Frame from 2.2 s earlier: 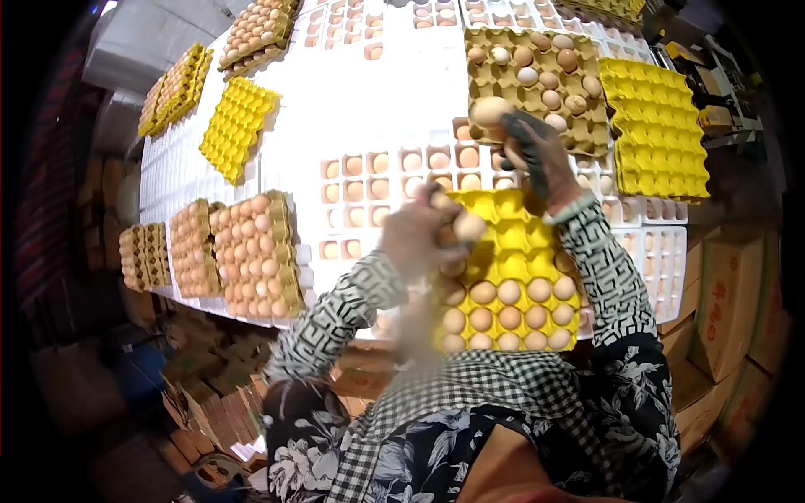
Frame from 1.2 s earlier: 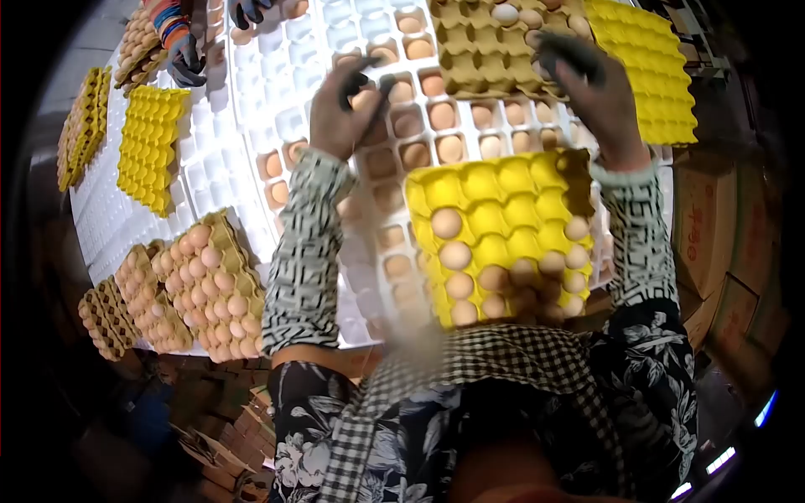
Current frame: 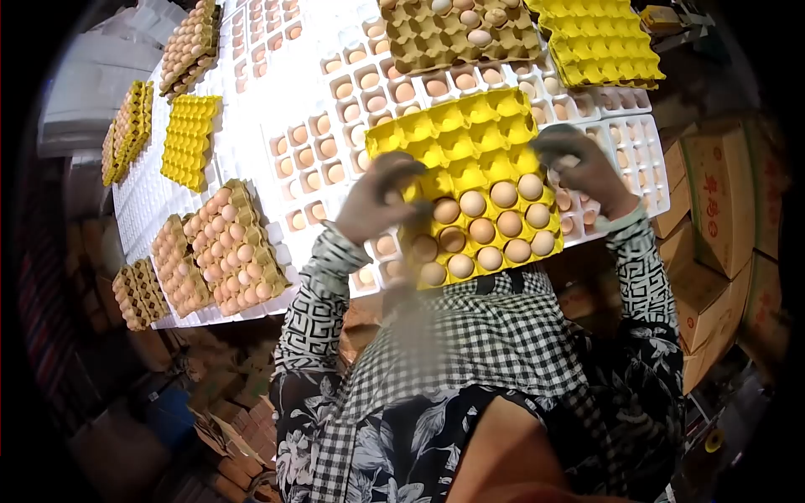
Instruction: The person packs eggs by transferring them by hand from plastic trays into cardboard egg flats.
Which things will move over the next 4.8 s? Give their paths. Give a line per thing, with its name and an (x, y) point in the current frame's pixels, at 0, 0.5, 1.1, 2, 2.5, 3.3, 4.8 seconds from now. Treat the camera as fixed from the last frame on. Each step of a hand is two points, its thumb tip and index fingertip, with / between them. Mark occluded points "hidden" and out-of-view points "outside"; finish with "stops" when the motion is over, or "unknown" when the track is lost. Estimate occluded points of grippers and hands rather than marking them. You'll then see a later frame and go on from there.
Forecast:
handful of eggs: (563, 161) (405, 98) (290, 59) hidden hidden hidden hidden
handful of eggs: (400, 196) (311, 128) (250, 100) hidden hidden hidden hidden
handful of eggs: hidden hidden hidden (532, 196) (518, 224) (362, 119) hidden
handful of eggs: hidden hidden hidden (475, 210) (470, 229) (263, 141) hidden
left hand: (424, 210)/(421, 171) (325, 132)/(305, 118) (239, 91)/(241, 90) (475, 216)/(484, 189) (469, 242)/(467, 218) (275, 145)/(256, 139) (417, 250)/(418, 217)
right hand: (545, 164)/(534, 144) (407, 109)/(406, 86) (287, 68)/(279, 56) (530, 200)/(537, 177) (524, 243)/(519, 213) (362, 133)/(365, 100) (478, 240)/(475, 203)

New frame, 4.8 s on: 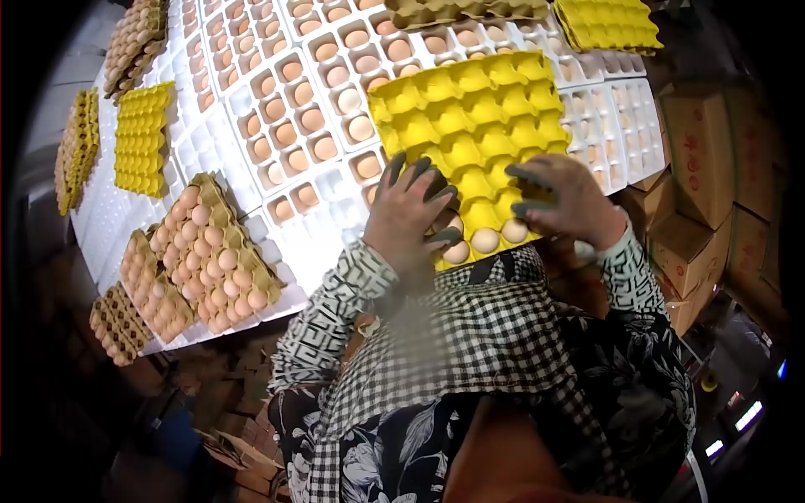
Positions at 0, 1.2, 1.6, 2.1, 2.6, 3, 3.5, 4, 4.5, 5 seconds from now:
yellow plastic egg tray: (472, 151) (472, 151) (472, 151) (472, 151) (472, 151) (472, 151) (489, 151) outside (587, 1) hidden
handful of eggs: hidden (576, 205) (568, 161) (209, 120) (170, 84) hidden hidden hidden hidden hidden
handful of eggs: (450, 236) (443, 245) (331, 220) (192, 142) (185, 121) (193, 138) hidden hidden hidden hidden
left hand: (446, 227)/(446, 190) (458, 273)/(451, 239) (342, 235)/(319, 215) (193, 144)/(182, 141) (186, 122)/(185, 112) (191, 132)/(190, 123) (433, 195)/(406, 184) (497, 183)/(474, 142) (481, 191)/(455, 153) (481, 100)/(486, 73)
right hand: (520, 210)/(514, 170) (581, 230)/(581, 203) (567, 185)/(559, 146) (214, 131)/(216, 104) (170, 91)/(170, 86) (248, 69)/(239, 46) (581, 155)/(588, 111) outside (626, 24)/(634, 7) (560, 83)/(556, 64)

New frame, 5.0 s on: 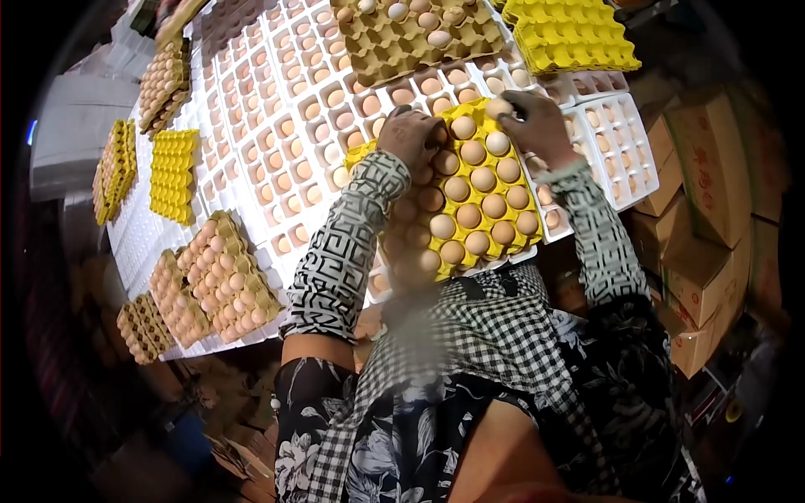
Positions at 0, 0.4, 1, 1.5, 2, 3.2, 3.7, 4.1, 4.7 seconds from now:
handful of eggs: (499, 109) (456, 128) (473, 153) (316, 184) (228, 208) hidden hidden hidden hidden
handful of eggs: (434, 133) (438, 143) (408, 157) (207, 193) (184, 211) hidden hidden hidden hidden
handful of eggs: hidden hidden hidden hidden hidden (347, 175) (323, 192) (328, 210) (287, 271)
handful of eggs: hidden hidden hidden hidden hidden (388, 182) (381, 160) (415, 176) (381, 194)
left hand: (433, 146)/(436, 119) (436, 169)/(434, 150) (407, 165)/(405, 153) (217, 197)/(209, 195) (179, 204)/(185, 194) (347, 191)/(351, 165) (327, 186)/(330, 170) (330, 216)/(329, 204) (294, 273)/(278, 264)
right hand: (505, 116)/(503, 97) (461, 131)/(467, 117) (483, 159)/(478, 142) (320, 196)/(319, 167) (230, 218)/(223, 205) (392, 199)/(391, 174) (385, 168)/(383, 143) (408, 175)/(427, 154) (379, 210)/(386, 185)

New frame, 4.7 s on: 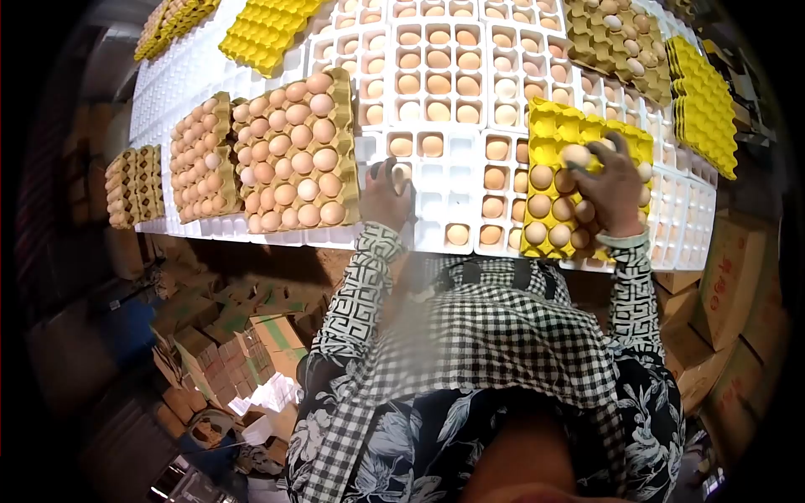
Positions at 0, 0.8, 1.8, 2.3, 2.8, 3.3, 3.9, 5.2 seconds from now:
stack of empty yellow trays: (702, 107) (702, 107) (702, 107) (702, 107) (702, 107) (702, 107) (702, 107) (721, 123)
handful of eggs: hidden hidden (661, 202) (605, 203) (441, 177) (387, 233) hidden hidden
handful of eggs: hidden hidden hidden (542, 207) (386, 210) (347, 265) hidden hidden
left hand: (406, 183)/(390, 163) (451, 200)/(452, 177) (553, 176)/(542, 161) (535, 220)/(536, 203) (403, 226)/(387, 202) (361, 259)/(349, 239) (347, 228)/(331, 223) (577, 208)/(573, 174)
right hand: (570, 168)/(586, 152) (563, 189)/(566, 167) (657, 208)/(650, 177) (601, 225)/(606, 197) (452, 201)/(450, 171) (395, 262)/(379, 245) (485, 241)/(482, 218) (714, 142)/(706, 143)

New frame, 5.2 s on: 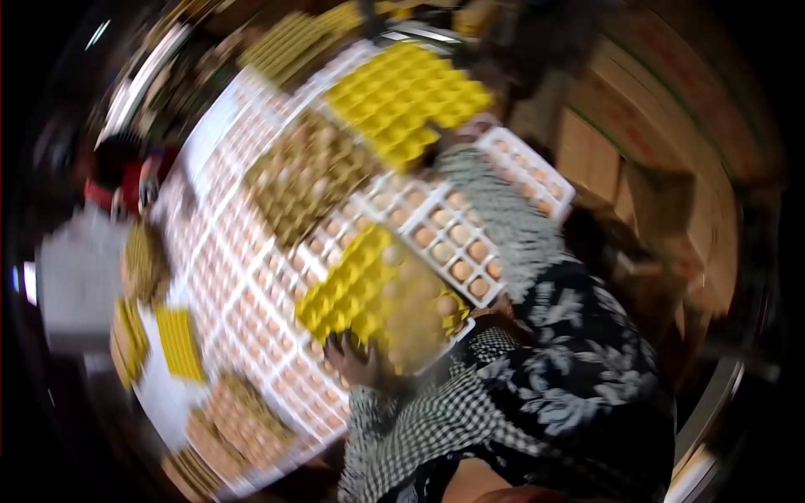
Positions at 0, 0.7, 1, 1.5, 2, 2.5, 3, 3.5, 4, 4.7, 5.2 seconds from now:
yellow plastic egg tray: (384, 299) (384, 299) (384, 299) (384, 299) (384, 299) (380, 304) (261, 385) (236, 427) (232, 430) (292, 359) (286, 361)
stack of empty yellow trays: (409, 103) (634, 344) (602, 465) (564, 453) (581, 457) hidden hidden hidden hidden hidden hidden
cardboard flat full of eggs: (249, 421) (249, 421) (249, 421) (249, 421) (249, 421) (249, 421) (249, 421) (261, 443) (274, 464) (354, 398) (252, 370)
handful of eggs: hidden hidden hidden hidden hidden hidden hidden (234, 402) (234, 402) (234, 402) (318, 317)
left hand: (374, 343)/(346, 331) (366, 330)/(344, 317) (371, 329)/(347, 316) (360, 328)/(335, 314) (348, 359)/(331, 348) (360, 372)/(361, 356) (250, 438)/(246, 421) (245, 472)/(248, 468) (240, 467)/(236, 457) (277, 420)/(281, 408) (282, 367)/(269, 350)
right hand: (425, 127)/(431, 132) (613, 400)/(613, 392) (565, 491)/(569, 487) (528, 473)/(531, 472) (542, 426)/(544, 416) (441, 259)/(450, 252) (322, 380)/(317, 364) (253, 415)/(255, 406) (242, 411)/(234, 406) (325, 314)/(321, 310) (299, 343)/(294, 322)

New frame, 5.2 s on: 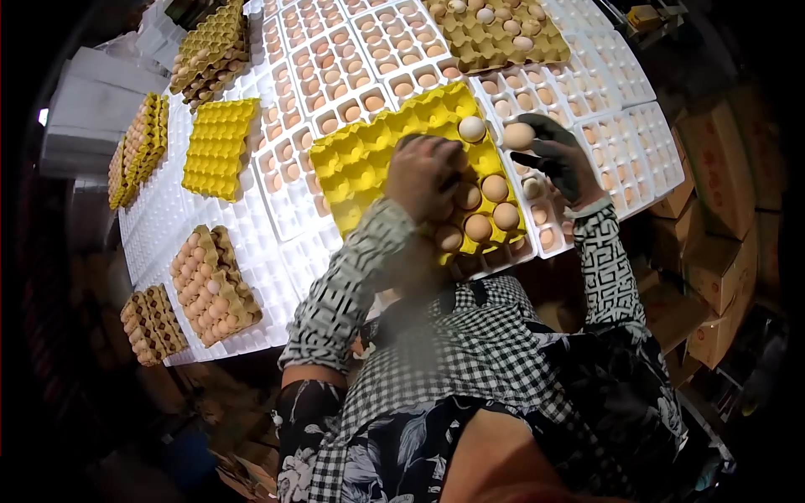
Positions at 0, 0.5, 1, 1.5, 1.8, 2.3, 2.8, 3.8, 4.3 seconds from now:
handful of eggs: (518, 136) (548, 130) (524, 174) (306, 184) (301, 176) hidden hidden hidden hidden
handful of eggs: (450, 163) (429, 178) (428, 217) (298, 219) (252, 250) (279, 237) hidden hidden hidden
handful of eggs: hidden hidden hidden hidden hidden (475, 194) (558, 207) (313, 295) (325, 269)
brown egg: hidden hidden hidden hidden hidden hidden (429, 204) (302, 277) (304, 272)
left hand: (452, 171)/(453, 140) (430, 196)/(431, 156) (425, 225)/(428, 211) (303, 229)/(292, 212) (246, 243)/(248, 234) (299, 242)/(289, 227) (434, 208)/(435, 185) (312, 284)/(295, 269) (311, 275)/(301, 256)
right hand: (539, 138)/(521, 120) (553, 124)/(538, 106) (513, 177)/(509, 157) (257, 207)/(259, 200) (266, 200)/(266, 189) (459, 169)/(486, 142) (540, 214)/(536, 185) (314, 307)/(311, 279) (327, 288)/(315, 273)

